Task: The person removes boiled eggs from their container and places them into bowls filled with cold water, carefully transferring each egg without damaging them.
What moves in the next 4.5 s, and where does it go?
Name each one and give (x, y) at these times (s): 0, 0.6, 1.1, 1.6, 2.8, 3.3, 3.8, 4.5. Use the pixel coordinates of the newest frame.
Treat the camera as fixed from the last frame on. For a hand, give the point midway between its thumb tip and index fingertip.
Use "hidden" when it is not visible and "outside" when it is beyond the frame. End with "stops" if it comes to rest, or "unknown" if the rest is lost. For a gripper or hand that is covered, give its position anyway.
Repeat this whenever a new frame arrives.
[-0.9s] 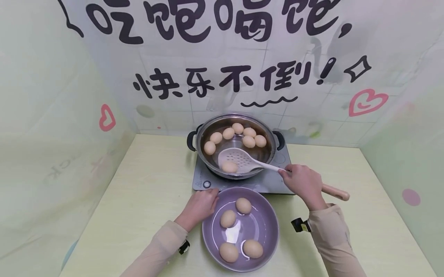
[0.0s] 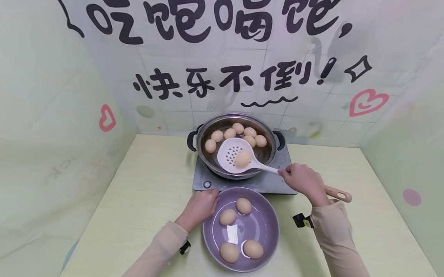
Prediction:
white slotted spoon with wooden handle: (267, 168) (280, 185) (287, 213) (285, 216) (276, 151) (257, 141) (248, 146) (248, 160)
brown egg: (243, 158) (242, 182) (246, 215) (243, 227) (224, 225) stops
brown egg: (210, 145) (210, 145) (210, 145) (210, 145) (210, 145) (210, 145) (210, 145) (215, 163)
right hand: (277, 176) (292, 195) (297, 222) (292, 223) (287, 165) (264, 150) (254, 153) (256, 169)

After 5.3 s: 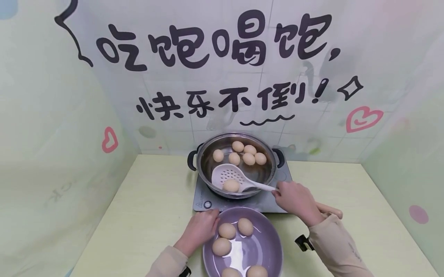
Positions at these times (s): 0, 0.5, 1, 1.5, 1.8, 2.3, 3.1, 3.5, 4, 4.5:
white slotted spoon with wooden handle: (261, 186) (265, 187) (277, 194) (295, 214) (298, 226) (294, 241) (288, 243) (290, 240) (290, 216) (278, 167)
brown egg: (231, 185) (234, 184) (245, 187) (259, 203) (261, 213) (255, 229) (251, 241) (240, 236) stops
right hand: (271, 194) (275, 195) (288, 203) (307, 226) (309, 237) (302, 251) (296, 253) (295, 250) (299, 225) (286, 177)

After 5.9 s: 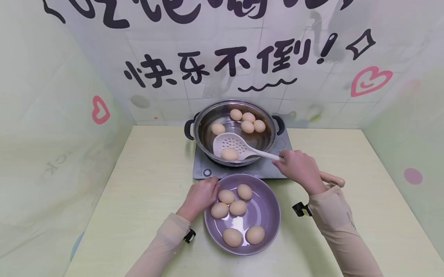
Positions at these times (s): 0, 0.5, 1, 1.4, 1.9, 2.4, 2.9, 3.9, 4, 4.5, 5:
white slotted spoon with wooden handle: (265, 155) (265, 155) (267, 154) (281, 160) (296, 192) (295, 211) (292, 212) (279, 157) (275, 145) (256, 140) (252, 150)
brown egg: (230, 155) (229, 154) (229, 150) (238, 155) (252, 188) (252, 208) (249, 221) (242, 222) stops
brown egg: (218, 129) (218, 129) (218, 129) (218, 129) (218, 129) (218, 129) (218, 129) (218, 129) (218, 129) (218, 129) (215, 150)
right hand: (272, 164) (272, 164) (275, 164) (290, 174) (305, 206) (301, 222) (298, 223) (289, 170) (284, 159) (260, 148) (257, 158)

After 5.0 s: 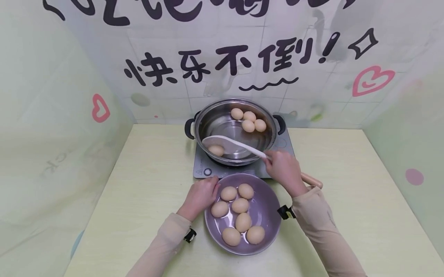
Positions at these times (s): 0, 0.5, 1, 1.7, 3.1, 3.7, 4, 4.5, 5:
white slotted spoon with wooden handle: (253, 150) (254, 154) (257, 155) (270, 156) (304, 203) (292, 139) (282, 127) (275, 127) (281, 135)
brown egg: (216, 150) (220, 152) (223, 152) (239, 154) (256, 213) stops
brown egg: (248, 126) (248, 126) (248, 126) (248, 126) (248, 126) (248, 126) (248, 126) (248, 126) (254, 143)
right hand: (258, 158) (263, 164) (265, 164) (280, 165) (314, 213) (307, 158) (290, 137) (281, 136) (291, 142)

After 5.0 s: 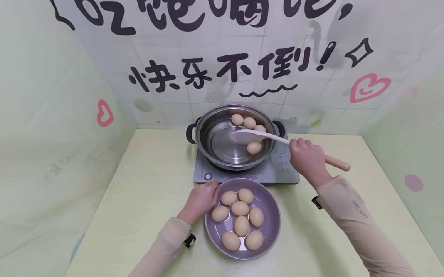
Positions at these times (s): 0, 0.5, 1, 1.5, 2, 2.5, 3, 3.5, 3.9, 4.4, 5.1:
white slotted spoon with wooden handle: (280, 139) (284, 148) (269, 154) (262, 156) (264, 155) (273, 174) (276, 206) (277, 203) (277, 200) (283, 159) (291, 120)
brown egg: (254, 147) (253, 157) (229, 159) (223, 156) (225, 151) (228, 175) (231, 214) (233, 214) (228, 225) stops
right hand: (290, 146) (297, 155) (283, 161) (275, 161) (276, 161) (288, 181) (292, 212) (291, 209) (291, 203) (298, 167) (295, 119)

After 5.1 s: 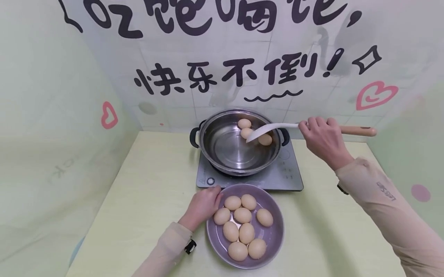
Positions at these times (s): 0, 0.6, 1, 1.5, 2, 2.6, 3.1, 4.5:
white slotted spoon with wooden handle: (297, 126) (297, 136) (296, 145) (284, 154) (273, 158) (268, 160) (263, 159) (311, 215)
brown egg: (265, 139) (266, 151) (260, 162) (240, 167) (231, 162) (228, 162) (226, 156) (263, 210)
right hand: (301, 125) (302, 135) (302, 147) (291, 159) (283, 163) (279, 165) (274, 165) (321, 225)

